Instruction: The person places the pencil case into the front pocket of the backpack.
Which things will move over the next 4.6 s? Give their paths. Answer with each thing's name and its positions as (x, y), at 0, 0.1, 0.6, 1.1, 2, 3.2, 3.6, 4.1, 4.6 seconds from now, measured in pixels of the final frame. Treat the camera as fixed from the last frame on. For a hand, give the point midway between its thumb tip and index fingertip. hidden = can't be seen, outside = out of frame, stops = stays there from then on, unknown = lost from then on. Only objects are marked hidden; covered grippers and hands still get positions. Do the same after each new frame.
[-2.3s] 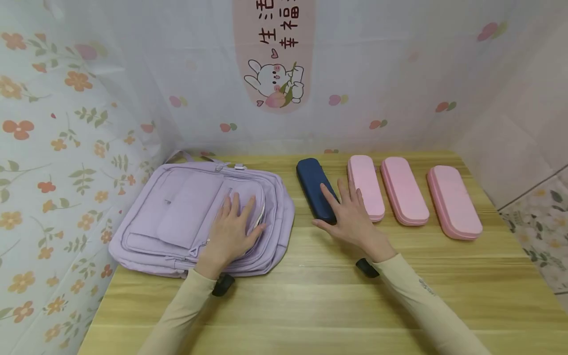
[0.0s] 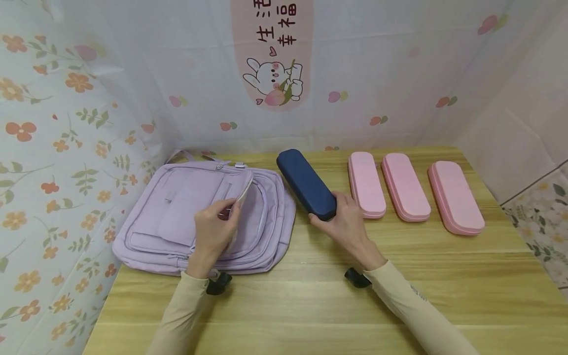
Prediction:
navy blue pencil case: (306, 183) (303, 185) (283, 200) (266, 213) (250, 229) (237, 228) (236, 228) (233, 227) (230, 226)
left hand: (239, 202) (237, 201) (226, 197) (218, 194) (215, 191) (216, 192) (215, 193) (213, 193) (206, 193)
right hand: (325, 205) (323, 206) (306, 218) (291, 225) (274, 233) (254, 231) (250, 230) (245, 229) (261, 218)

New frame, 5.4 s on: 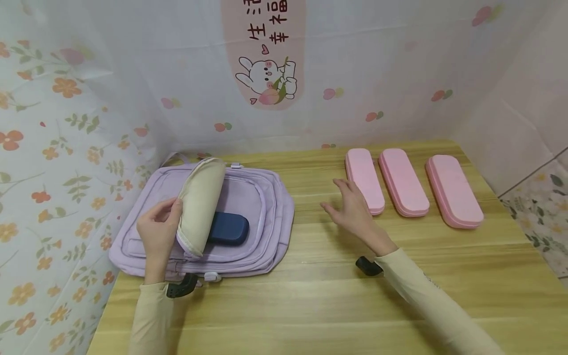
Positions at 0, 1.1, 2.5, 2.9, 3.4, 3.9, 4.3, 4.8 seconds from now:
pink pencil case: (365, 180) (364, 179) (285, 187) (266, 202) (257, 205) (249, 198) (245, 197) (239, 198)
right hand: (332, 193) (373, 202) (311, 205) (294, 214) (286, 211) (279, 201) (271, 198) (260, 200)

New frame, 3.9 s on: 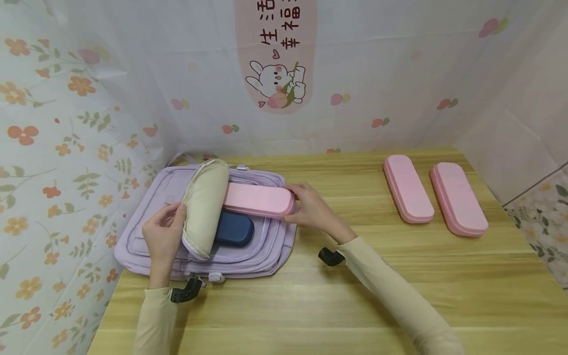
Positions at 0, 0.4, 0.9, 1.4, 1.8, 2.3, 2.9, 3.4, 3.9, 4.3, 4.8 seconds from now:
pink pencil case: (256, 199) (251, 198) (245, 199) (239, 198) (238, 200) (245, 198) stops
right hand: (285, 203) (277, 200) (266, 202) (257, 200) (255, 201) (272, 197) (307, 194) (337, 189) (374, 190) (399, 194) (415, 203)

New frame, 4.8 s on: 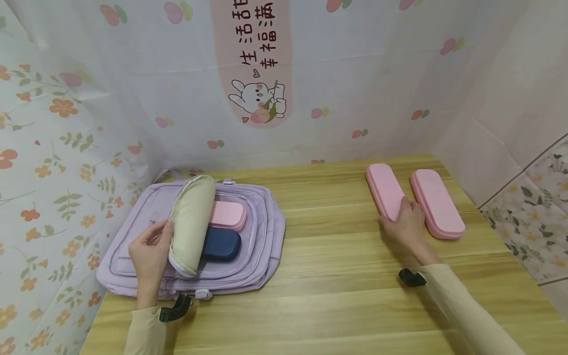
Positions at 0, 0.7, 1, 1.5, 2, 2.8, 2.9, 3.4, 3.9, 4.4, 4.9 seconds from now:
pink pencil case: (389, 192) (390, 193) (391, 192) (367, 187) (342, 189) (287, 205) (281, 210) (260, 231) (256, 235) (246, 236) (236, 234)
right hand: (396, 210) (401, 215) (401, 214) (383, 212) (362, 213) (310, 226) (306, 229) (291, 248) (292, 244) (285, 239) (270, 241)

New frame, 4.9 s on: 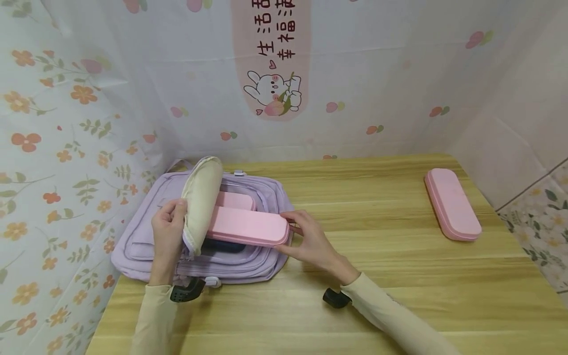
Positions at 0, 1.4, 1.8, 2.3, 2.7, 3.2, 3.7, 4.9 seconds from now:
pink pencil case: (248, 226) (231, 223) stops
left hand: (188, 202) (193, 204) (193, 204) (195, 205) (196, 206) stops
right hand: (280, 234) (249, 232) (245, 231) (259, 227) (286, 214) (317, 208) (345, 209) (435, 209)

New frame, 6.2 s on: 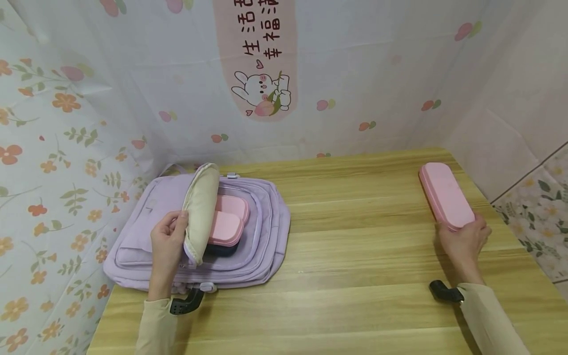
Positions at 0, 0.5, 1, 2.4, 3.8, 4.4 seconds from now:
pink pencil case: (447, 196) (442, 190) (422, 181) (326, 187) (256, 198) (243, 200)
right hand: (465, 220) (460, 215) (441, 206) (351, 205) (293, 200) (268, 200)

